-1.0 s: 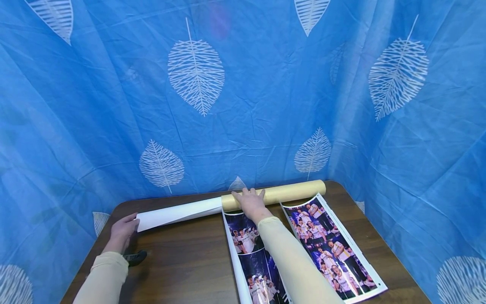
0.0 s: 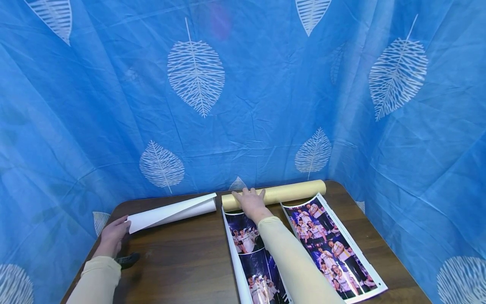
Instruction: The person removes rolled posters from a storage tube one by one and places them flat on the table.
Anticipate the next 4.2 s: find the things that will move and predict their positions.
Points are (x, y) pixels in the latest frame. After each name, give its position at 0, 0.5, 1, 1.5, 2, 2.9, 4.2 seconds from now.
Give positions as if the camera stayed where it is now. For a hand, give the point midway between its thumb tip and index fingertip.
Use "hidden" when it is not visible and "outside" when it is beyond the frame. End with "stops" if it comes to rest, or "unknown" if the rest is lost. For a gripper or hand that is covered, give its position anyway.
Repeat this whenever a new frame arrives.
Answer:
purple-pink team photo poster: (172, 213) (169, 208) (169, 202) (170, 195) (184, 190) (182, 200) (171, 233)
left hand: (125, 221) (121, 217) (121, 213) (120, 199) (133, 180) (132, 171) (143, 213)
right hand: (237, 199) (237, 199) (239, 196) (230, 184) (205, 193) (204, 188) (201, 215)

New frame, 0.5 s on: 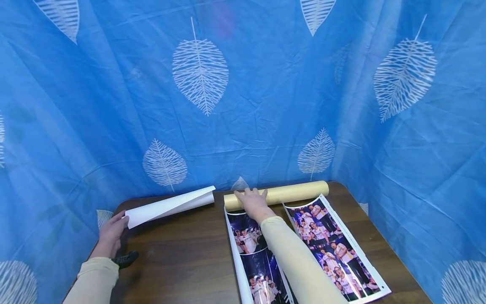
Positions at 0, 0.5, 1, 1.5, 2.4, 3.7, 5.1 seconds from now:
purple-pink team photo poster: (171, 207) (171, 201) (173, 193) (186, 189) (184, 199) (174, 232) (177, 263)
left hand: (123, 214) (124, 210) (123, 197) (137, 178) (135, 169) (145, 211) (155, 255)
right hand: (240, 199) (242, 196) (233, 183) (207, 192) (206, 187) (204, 214) (209, 257)

